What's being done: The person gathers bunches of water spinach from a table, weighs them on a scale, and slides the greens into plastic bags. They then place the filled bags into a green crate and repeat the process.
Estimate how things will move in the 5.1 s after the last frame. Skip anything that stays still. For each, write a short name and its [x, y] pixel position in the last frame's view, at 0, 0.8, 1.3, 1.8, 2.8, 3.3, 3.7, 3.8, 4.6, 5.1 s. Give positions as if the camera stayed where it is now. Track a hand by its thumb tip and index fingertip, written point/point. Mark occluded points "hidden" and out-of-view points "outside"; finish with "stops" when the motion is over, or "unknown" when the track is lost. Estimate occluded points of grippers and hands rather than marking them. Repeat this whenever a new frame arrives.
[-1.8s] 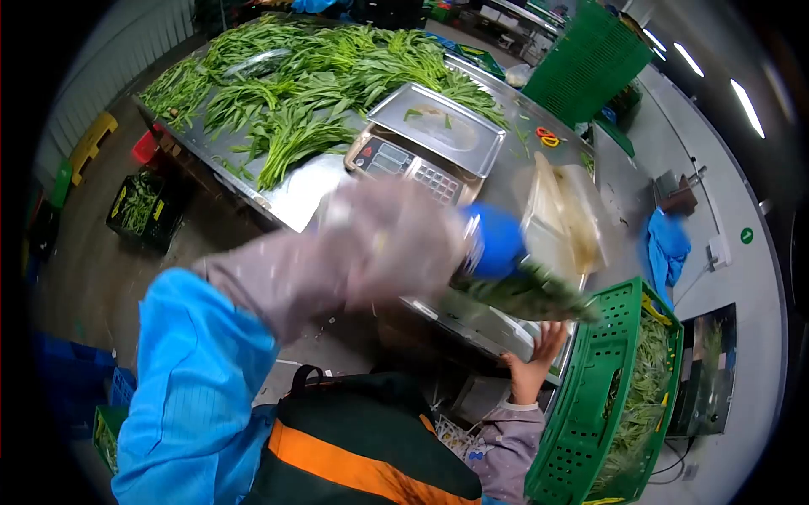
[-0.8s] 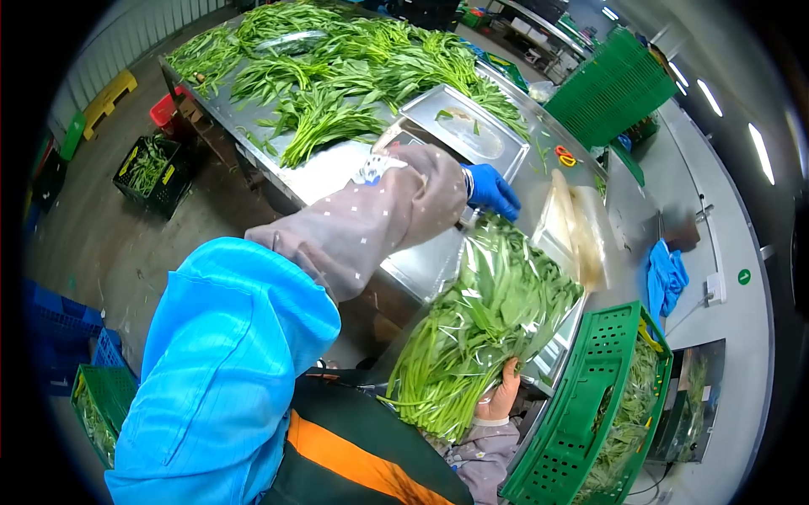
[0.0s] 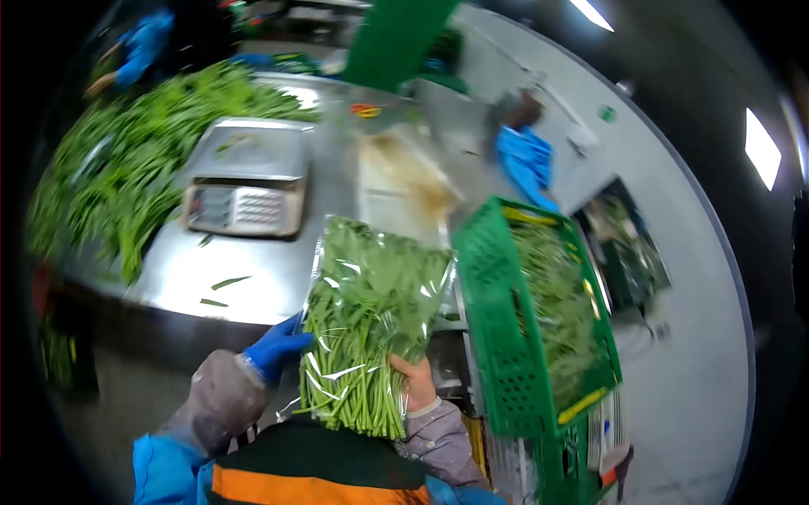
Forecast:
filled bag of water spinach: [369, 326] [571, 343] hidden hidden hidden hidden hidden hidden hidden hidden
bunch of water spinach: [133, 221] [133, 221] [133, 221] [133, 221] [133, 224] [147, 234] [150, 240] [156, 244] [166, 246] [169, 244]
left hand: [314, 339]/[322, 313] [320, 347]/[329, 345] unknown
right hand: [392, 359]/[398, 334] [593, 353]/[617, 359] unknown

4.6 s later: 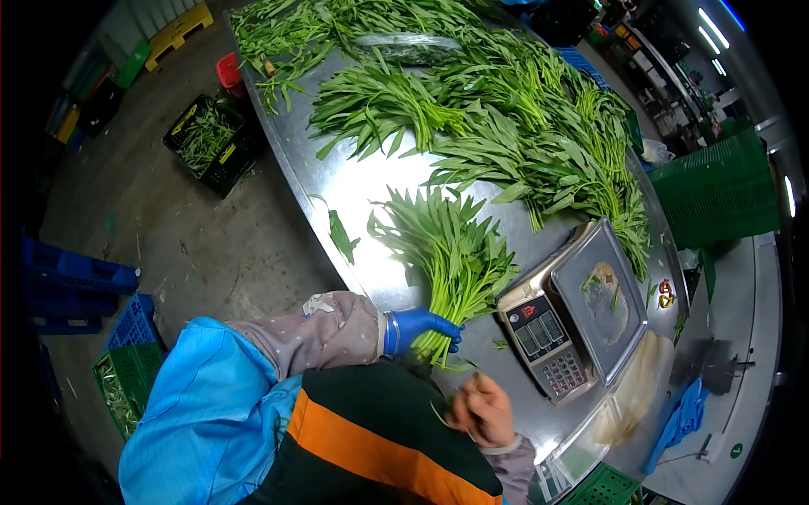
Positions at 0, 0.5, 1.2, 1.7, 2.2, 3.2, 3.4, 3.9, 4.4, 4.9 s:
bunch of water spinach: [449, 268] [451, 264] [477, 274] hidden hidden [632, 298] stops
bunch of water spinach: [386, 107] [386, 107] [386, 107] [386, 107] [386, 107] [375, 94] [363, 113] [477, 232] [469, 252] [445, 279]
left hand: [457, 331]/[461, 332] [466, 322]/[473, 324] [445, 373]/[459, 368] [447, 278]/[451, 279] unknown
right hand: [479, 395]/[471, 387] [443, 371]/[448, 350] [448, 333]/[457, 308] [631, 307]/[625, 306] unknown

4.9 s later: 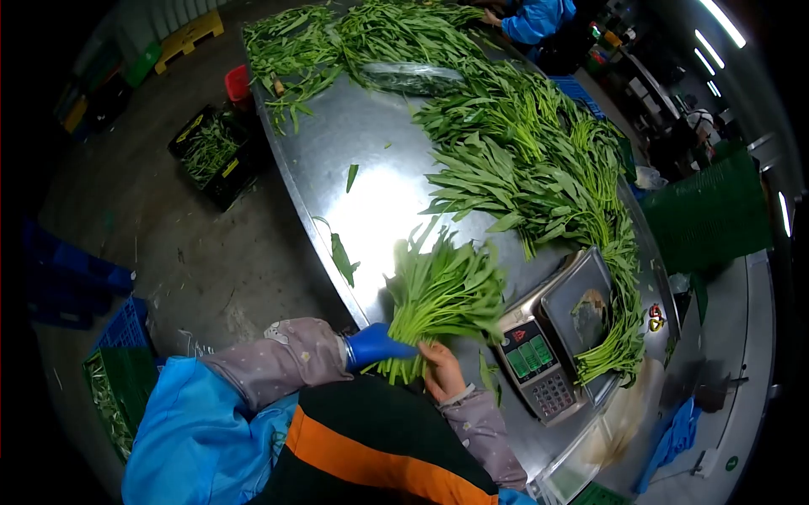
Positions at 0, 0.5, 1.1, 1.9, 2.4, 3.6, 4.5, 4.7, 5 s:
bunch of water spinach: [440, 303] [605, 282] [621, 318] [617, 338] stops
bunch of water spinach: hidden hidden [556, 202] [556, 202] [556, 202] [556, 202] [557, 198] [580, 165] [566, 175]
left hand: [415, 349]/[416, 337] [451, 363]/[457, 336] [430, 349]/[431, 347] [435, 327]/[433, 326] [456, 274]/[460, 271] [449, 273]/[460, 261] [448, 273]/[460, 261] [463, 269]/[472, 260] [599, 215]/[590, 212]
right hand: [422, 340]/[413, 331] [584, 313]/[581, 308] [611, 339]/[612, 340] [617, 431]/[632, 424] [643, 261]/[658, 236] [590, 230]/[595, 205] [593, 217]/[599, 197] [609, 202]/[613, 185] [596, 209]/[603, 192]

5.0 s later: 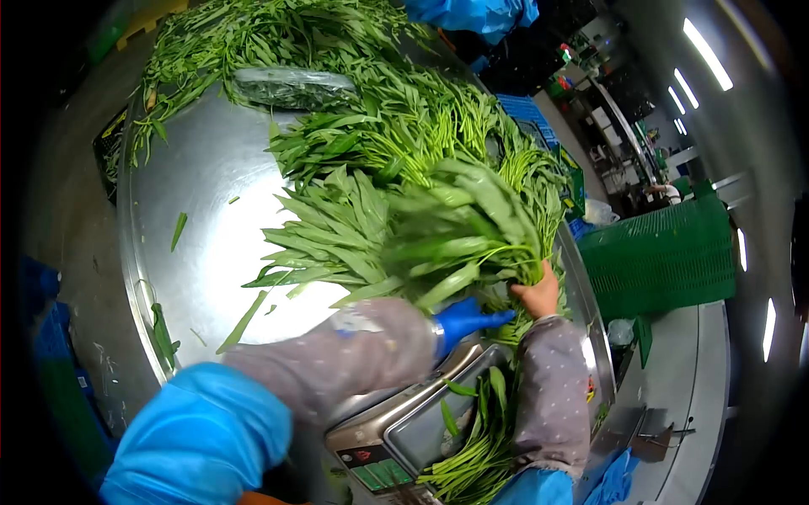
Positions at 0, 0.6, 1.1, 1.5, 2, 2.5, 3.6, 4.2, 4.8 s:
bunch of water spinach: [480, 442] [480, 442] [480, 442] [480, 442] [480, 442] [480, 442] [480, 442] [480, 442] [531, 457]
bunch of water spinach: [474, 234] [462, 231] [172, 309] [218, 370] [217, 373] [221, 367] [274, 370] stops
left hand: [505, 314]/[499, 297] [476, 271]/[487, 266] [188, 401]/[226, 372] [242, 443]/[254, 414] [235, 446]/[253, 430] [236, 446]/[249, 429] [229, 426]/[203, 382] [458, 483]/[433, 420] [544, 473]/[554, 431]
right hand: [512, 286]/[528, 260] [503, 330]/[500, 297] [336, 428]/[348, 377] [242, 454]/[257, 428] [257, 458]/[261, 449] [303, 491]/[306, 481] outside outside [549, 463]/[543, 448]

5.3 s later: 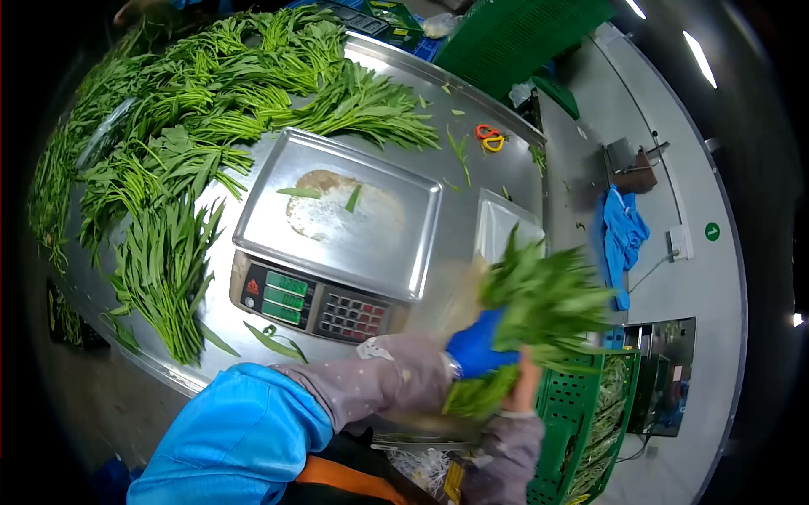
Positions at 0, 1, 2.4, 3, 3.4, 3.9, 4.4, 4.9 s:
bunch of water spinach: [531, 322] [463, 343] [492, 466] [492, 455] [484, 453] [507, 437] [497, 410] [483, 371]
yellowish plastic wrapping sheet: [442, 335] [491, 370] [494, 458] [484, 442] [468, 434] [487, 420] [572, 351] [666, 270]
clear plastic bag: [506, 234] [506, 234] [506, 234] [496, 307] [499, 307] [516, 340] [505, 371] [489, 340]
left hand: [514, 360]/[503, 306] [415, 339]/[406, 320] [488, 364]/[495, 363] [500, 374]/[511, 358] [480, 392]/[497, 379] [508, 439]/[537, 424] [616, 383]/[639, 353] [600, 346]/[621, 335]
right hand: [517, 351]/[519, 339] [514, 395]/[508, 390] outside/[486, 487] [487, 499]/[484, 476] [491, 495]/[492, 465] [524, 446]/[509, 436] [650, 436]/[655, 406] [711, 429]/[733, 402]

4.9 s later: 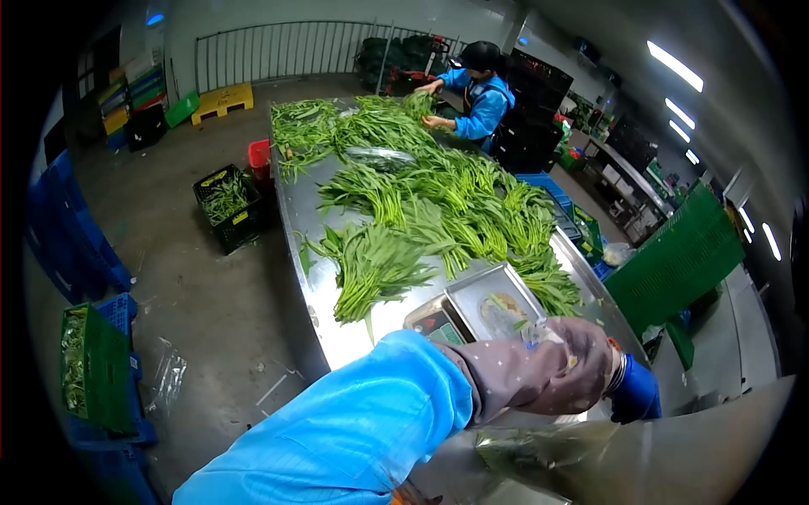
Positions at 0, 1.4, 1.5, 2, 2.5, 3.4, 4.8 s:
bunch of water spinach: [537, 452] [456, 491] [450, 495] [434, 502] outside outside outside
yellowish plastic wrapping sheet: [695, 448] [591, 435] stops
clear plastic bag: [544, 454] [437, 502] outside outside outside outside outside
left hand: [631, 418]/[646, 431] outside outside outside/[319, 502] [321, 490]/[331, 477] [354, 489]/[359, 487] [390, 489]/[380, 482]

